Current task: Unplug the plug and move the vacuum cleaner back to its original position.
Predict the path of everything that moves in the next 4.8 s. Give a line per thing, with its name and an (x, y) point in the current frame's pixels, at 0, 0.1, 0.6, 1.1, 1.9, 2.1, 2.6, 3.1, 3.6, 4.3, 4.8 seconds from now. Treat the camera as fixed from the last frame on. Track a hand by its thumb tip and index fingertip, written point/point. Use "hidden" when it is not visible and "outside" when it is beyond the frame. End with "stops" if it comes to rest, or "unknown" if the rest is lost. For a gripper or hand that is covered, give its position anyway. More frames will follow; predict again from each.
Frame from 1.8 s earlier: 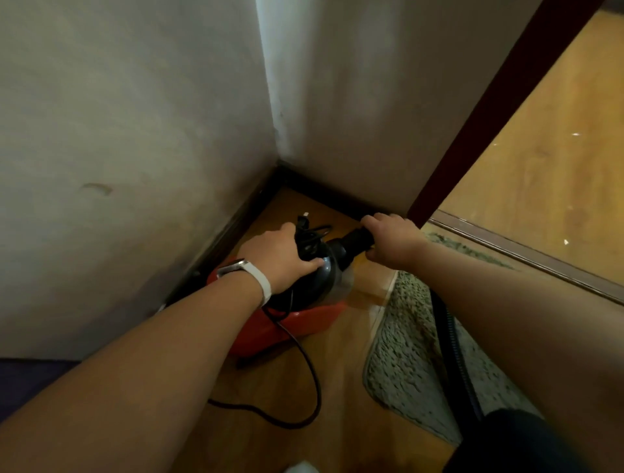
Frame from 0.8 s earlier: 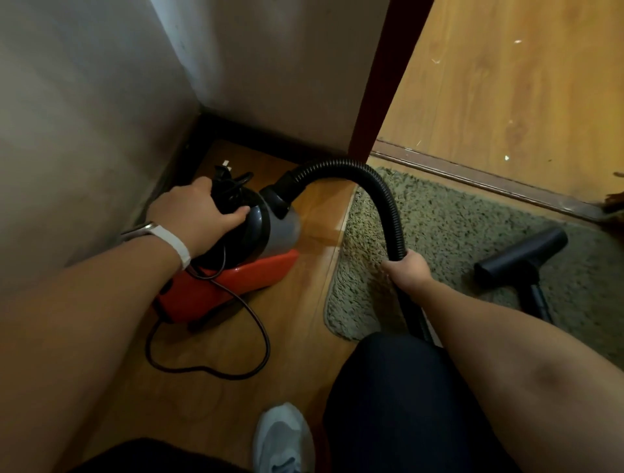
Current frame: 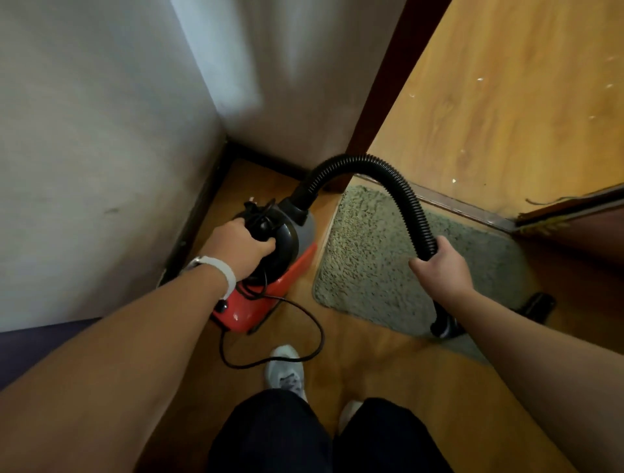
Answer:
right hand: (413, 258)/(425, 244) (451, 256)/(463, 239) unknown

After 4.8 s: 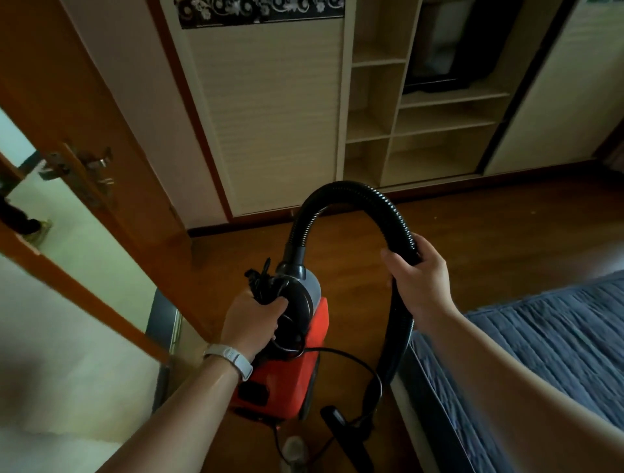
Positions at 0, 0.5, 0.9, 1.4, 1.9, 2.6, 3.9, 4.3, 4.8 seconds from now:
red and black canister vacuum cleaner with hose: (287, 341) (283, 257) (317, 215) (358, 166) (372, 143) (405, 115) (539, 97) (563, 81) (590, 89)
left hand: (282, 299)/(279, 306) (287, 230)/(281, 235) (316, 196)/(312, 197) (356, 150)/(350, 152) (375, 132)/(372, 134) (414, 106)/(411, 111) (549, 92)/(546, 94) (574, 77)/(568, 81) (601, 85)/(596, 88)
right hand: (383, 251)/(389, 240) (373, 195)/(377, 189) (393, 164)/(396, 159) (427, 124)/(431, 123) (434, 113)/(437, 107) (467, 96)/(472, 90) (607, 83)/(611, 81) outside outside

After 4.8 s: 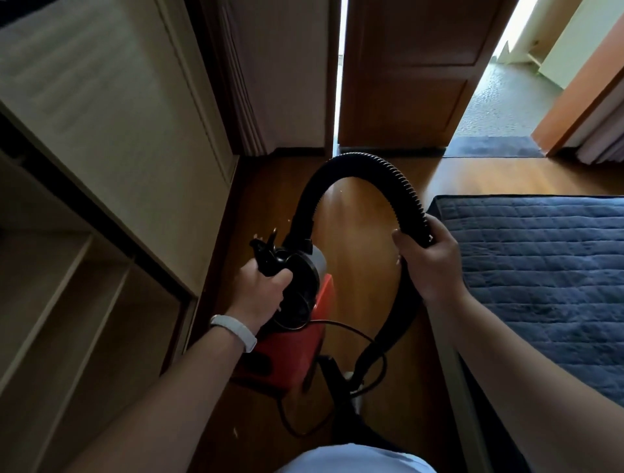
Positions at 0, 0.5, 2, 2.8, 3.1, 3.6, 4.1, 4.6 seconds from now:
red and black canister vacuum cleaner with hose: (291, 320) (321, 211) (349, 90) (389, 55) (392, 41) (416, 32) (471, 25) (513, 26)
left hand: (284, 277)/(279, 279) (310, 187)/(304, 191) (349, 82)/(347, 85) (389, 47)/(386, 50) (399, 34)/(397, 36) (424, 29)/(424, 29) (475, 23)/(475, 22) (520, 24)/(518, 26)
right hand: (395, 234)/(401, 229) (410, 147)/(416, 139) (408, 57)/(411, 51) (446, 26)/(449, 22) (452, 17)/(455, 17) (477, 14)/(479, 11) (531, 11)/(533, 10) (579, 11)/(584, 6)

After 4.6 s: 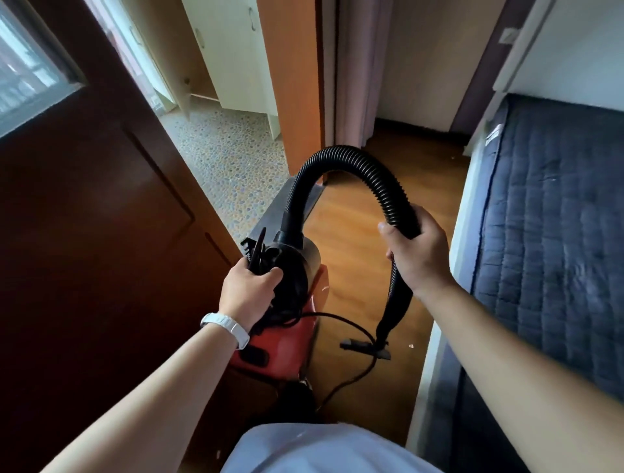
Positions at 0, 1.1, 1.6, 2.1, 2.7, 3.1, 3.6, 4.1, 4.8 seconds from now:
red and black canister vacuum cleaner with hose: (285, 312) (348, 137) (403, 96) (408, 72) (413, 32) (440, 22) (458, 13) (447, 15) (447, 69)
left hand: (276, 272)/(271, 270) (350, 120)/(348, 121) (398, 81)/(395, 80) (410, 60)/(408, 60) (416, 25)/(414, 26) (440, 16)/(437, 17) (454, 8)/(451, 9) (451, 18)/(446, 20) (444, 78)/(441, 79)
right hand: (382, 223)/(390, 217) (437, 87)/(443, 86) (491, 43)/(494, 48) (490, 31)/(494, 29) outside outside outside outside (484, 52)/(487, 51)

